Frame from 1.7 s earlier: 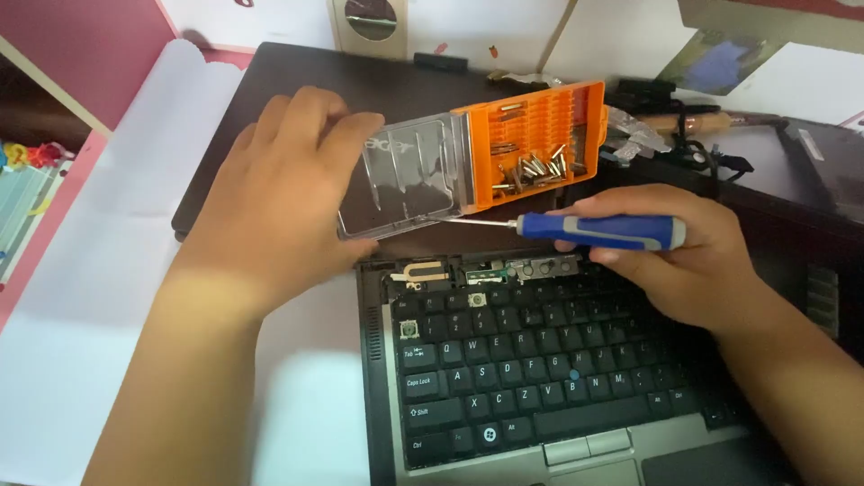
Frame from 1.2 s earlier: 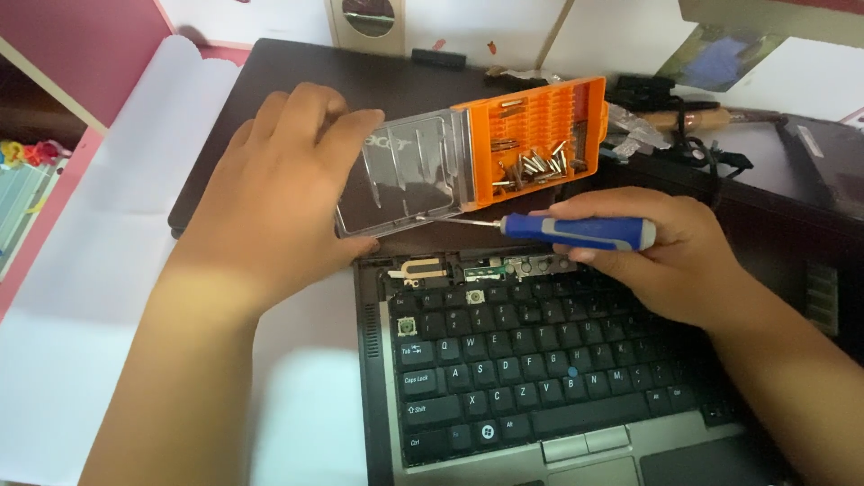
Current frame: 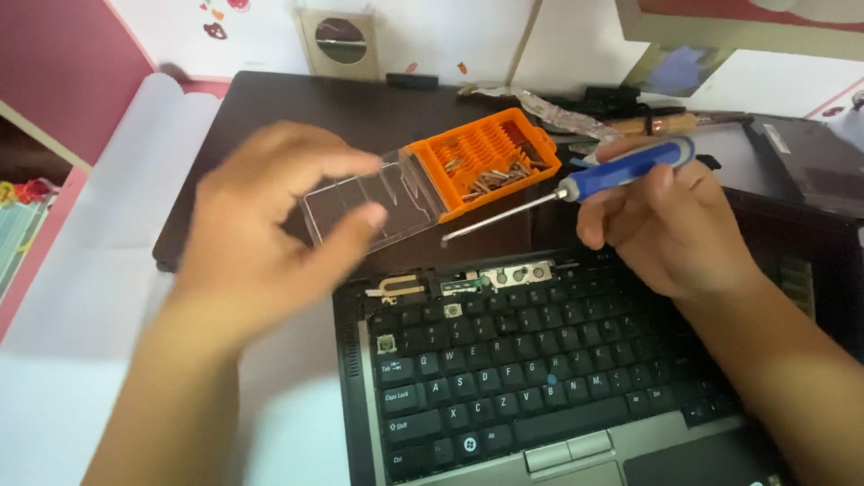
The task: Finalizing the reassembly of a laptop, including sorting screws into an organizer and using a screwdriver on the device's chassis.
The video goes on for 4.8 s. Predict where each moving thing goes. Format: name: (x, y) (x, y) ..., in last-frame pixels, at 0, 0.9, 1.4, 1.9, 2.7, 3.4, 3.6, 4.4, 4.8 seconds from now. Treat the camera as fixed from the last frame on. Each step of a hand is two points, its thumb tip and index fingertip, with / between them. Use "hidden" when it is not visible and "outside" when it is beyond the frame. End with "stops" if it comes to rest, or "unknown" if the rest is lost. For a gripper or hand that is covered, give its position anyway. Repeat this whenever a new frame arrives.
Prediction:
blue and grey screwdriver: (594, 181) (616, 173) (604, 193) (601, 196) (599, 196) (600, 203) (603, 200) (568, 202) (563, 229)
left hand: (376, 202)/(375, 170) (454, 250)/(443, 264) (449, 251)/(440, 269) (446, 247)/(436, 271) (444, 250)/(435, 273) (445, 257)/(436, 268) (450, 279)/(440, 240) (414, 392)/(410, 278) (401, 369)/(376, 304)
right hand: (660, 173)/(598, 155) (686, 158)/(621, 157) (664, 177)/(609, 171) (654, 186)/(612, 174) (652, 183)/(608, 173) (649, 201)/(608, 178) (656, 193)/(619, 173) (620, 175)/(572, 168) (626, 203)/(578, 192)

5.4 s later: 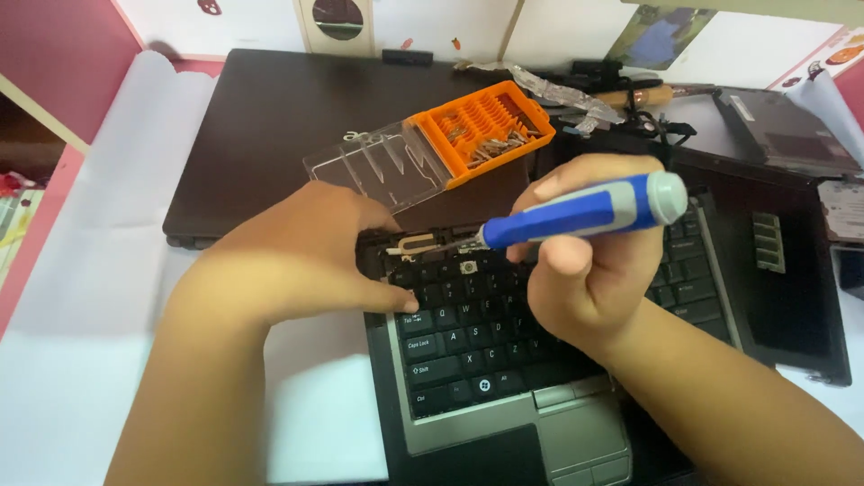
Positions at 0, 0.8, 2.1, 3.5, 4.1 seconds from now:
blue and grey screwdriver: (547, 221) (533, 233) (374, 195) (423, 205) (433, 205)
left hand: (409, 308)/(403, 267) (389, 272)/(387, 244) (387, 274)/(359, 272) (388, 276)/(384, 269) (387, 273)/(378, 272)
right hand: (562, 248)/(550, 189) (539, 263)/(535, 206) (362, 234)/(345, 196) (465, 181)/(434, 156) (431, 225)/(461, 163)

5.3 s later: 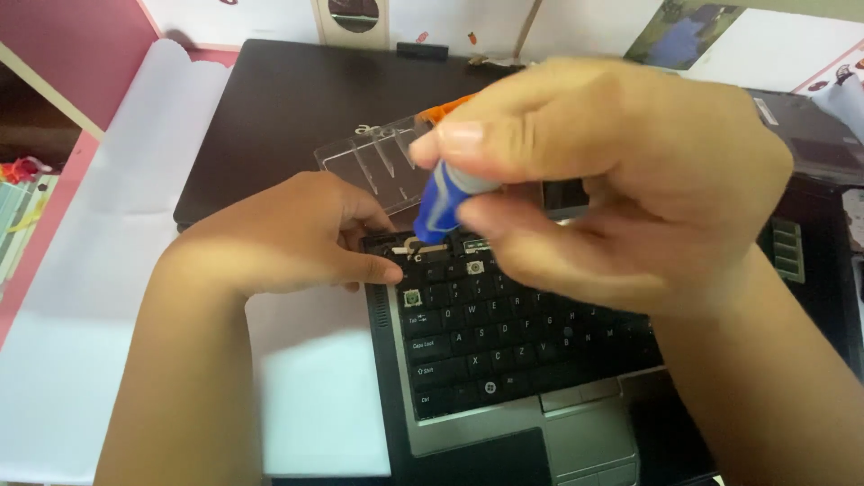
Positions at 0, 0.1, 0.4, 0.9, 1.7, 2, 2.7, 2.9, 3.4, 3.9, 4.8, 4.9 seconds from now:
blue and grey screwdriver: (441, 203) (453, 190) (464, 203) (465, 187) (459, 206) (493, 178) (442, 206) (462, 212) (481, 180) (457, 206) (468, 187) (468, 197)
right hand: (470, 190)/(465, 131) (443, 230)/(456, 145) (480, 181)/(507, 116) (447, 208)/(488, 116) (519, 201)/(466, 138) (451, 226)/(576, 131) (432, 244)/(474, 138) (524, 215)/(477, 155) (440, 190)/(495, 131) (446, 262)/(499, 140) (463, 195)/(489, 126) (535, 205)/(497, 140)

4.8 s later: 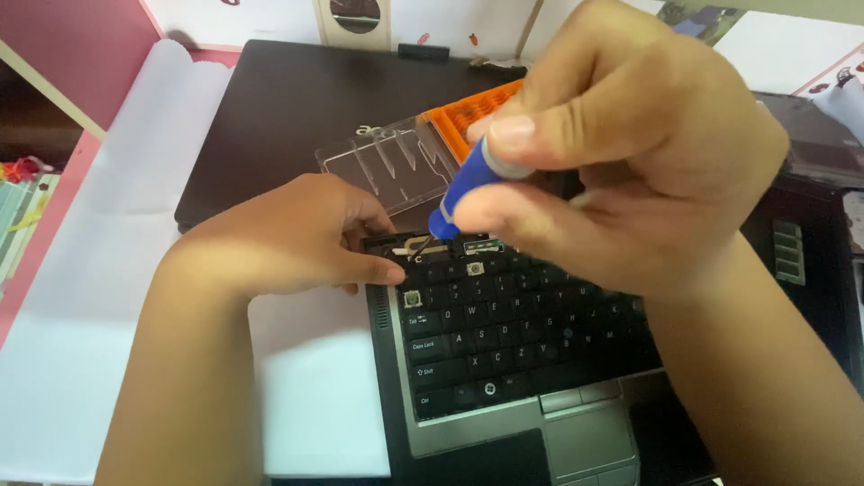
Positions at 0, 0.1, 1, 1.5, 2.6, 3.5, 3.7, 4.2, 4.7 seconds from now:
blue and grey screwdriver: (466, 186) (466, 196) (439, 214) (462, 196) (452, 201) (441, 187) (449, 198) (442, 208) (431, 212)
right hand: (461, 194)/(487, 125) (533, 204)/(495, 139) (485, 203)/(452, 134) (473, 187)/(494, 135) (458, 195)/(491, 129) (448, 212)/(470, 146) (509, 188)/(484, 147) (493, 200)/(460, 141) (469, 192)/(459, 138)

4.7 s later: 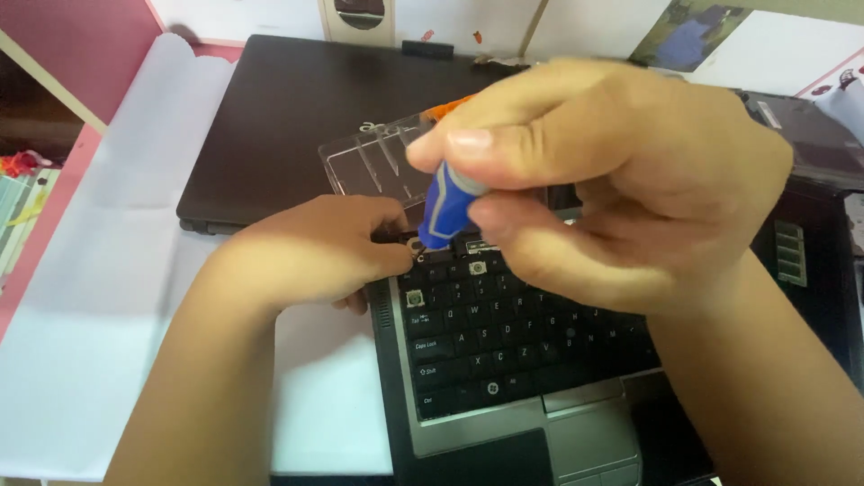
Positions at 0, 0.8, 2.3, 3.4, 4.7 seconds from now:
blue and grey screwdriver: (443, 211) (452, 210) (460, 212) (447, 215) (457, 189)
right hand: (480, 191)/(474, 136) (450, 228)/(440, 191) (495, 205)/(495, 149) (440, 230)/(470, 169) (447, 198)/(460, 113)

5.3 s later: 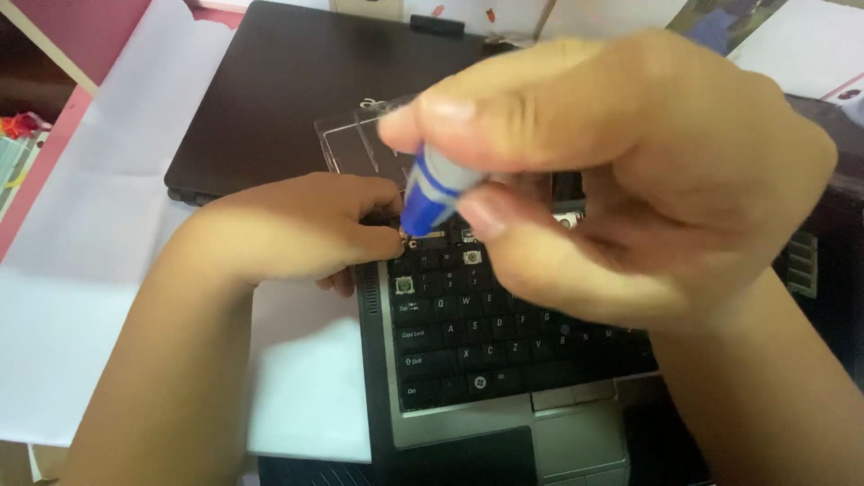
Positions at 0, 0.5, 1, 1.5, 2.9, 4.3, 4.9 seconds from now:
blue and grey screwdriver: (431, 193) (432, 184) (437, 163) (438, 191) (535, 84) (580, 61) (564, 68)
left hand: (397, 244)/(393, 258) (393, 243)/(397, 254) (399, 241)/(395, 258) (399, 242)/(395, 257) (403, 226)/(374, 260) (399, 158)/(406, 169) (352, 152)/(374, 175)
right hand: (478, 195)/(435, 109) (475, 182)/(432, 78) (476, 203)/(437, 88) (473, 219)/(438, 85) outside/(588, 15) outside (646, 5)/outside

